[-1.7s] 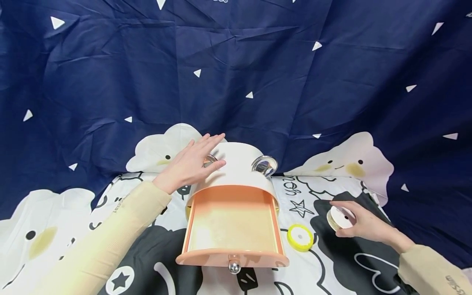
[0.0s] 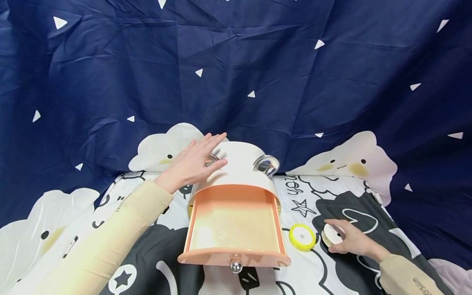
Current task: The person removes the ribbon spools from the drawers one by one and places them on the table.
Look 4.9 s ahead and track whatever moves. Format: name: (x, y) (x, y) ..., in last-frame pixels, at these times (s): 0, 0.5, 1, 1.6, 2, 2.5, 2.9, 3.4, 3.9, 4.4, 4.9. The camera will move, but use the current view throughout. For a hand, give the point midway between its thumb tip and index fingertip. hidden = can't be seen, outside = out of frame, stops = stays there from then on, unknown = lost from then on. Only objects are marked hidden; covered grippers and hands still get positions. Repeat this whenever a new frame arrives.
right hand: (331, 236) (331, 237) (330, 238) (330, 240) (330, 240) (334, 234) (324, 227) (302, 225) (293, 223) (265, 256) outside

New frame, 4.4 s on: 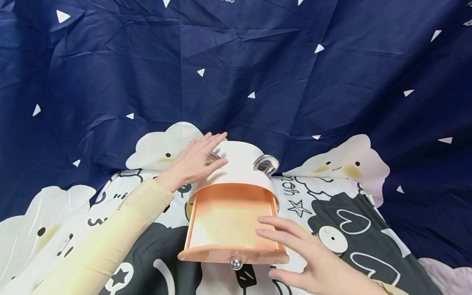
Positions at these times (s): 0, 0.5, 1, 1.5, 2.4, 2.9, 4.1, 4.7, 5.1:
peach drawer: (234, 228) (234, 228) (234, 228) (234, 228) (235, 227) (234, 219) (233, 205) (233, 200) (233, 198)
right hand: (267, 252) outside outside outside (230, 273) (234, 260) (232, 222) (233, 212) (233, 207)

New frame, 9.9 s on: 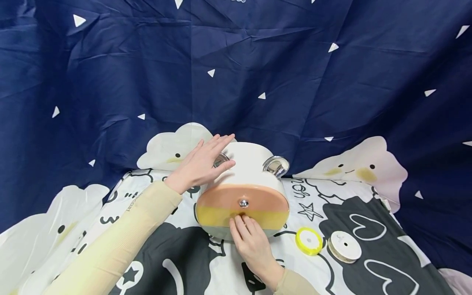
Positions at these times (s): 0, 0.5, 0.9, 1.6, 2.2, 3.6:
yellow drawer: (243, 219) (243, 219) (243, 220) (242, 223) (242, 226) (242, 238)
right hand: (239, 223) (239, 224) (239, 225) (239, 232) (239, 240) (235, 266)

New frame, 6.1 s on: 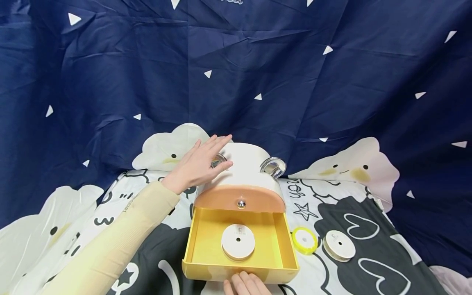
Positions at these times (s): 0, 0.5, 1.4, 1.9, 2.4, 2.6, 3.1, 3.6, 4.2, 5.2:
white spool of pale ribbon: (238, 241) (238, 241) (238, 241) (238, 241) (238, 241) (238, 241) (237, 242) (237, 243) (239, 242) (268, 237)

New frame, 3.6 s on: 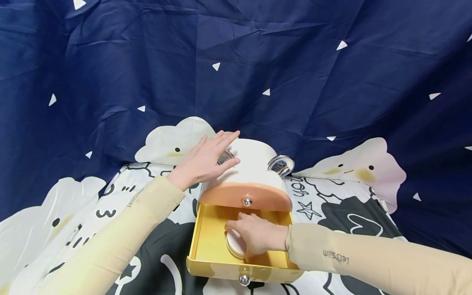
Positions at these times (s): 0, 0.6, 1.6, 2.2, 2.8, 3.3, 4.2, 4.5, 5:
white spool of pale ribbon: (242, 241) (244, 241) (275, 237) (303, 231) (317, 239) (323, 251) (321, 271) (321, 274) (321, 277)
right hand: (244, 247) (246, 244) (274, 241) (303, 233) (317, 242) (323, 252) (323, 271) (322, 274) (321, 277)

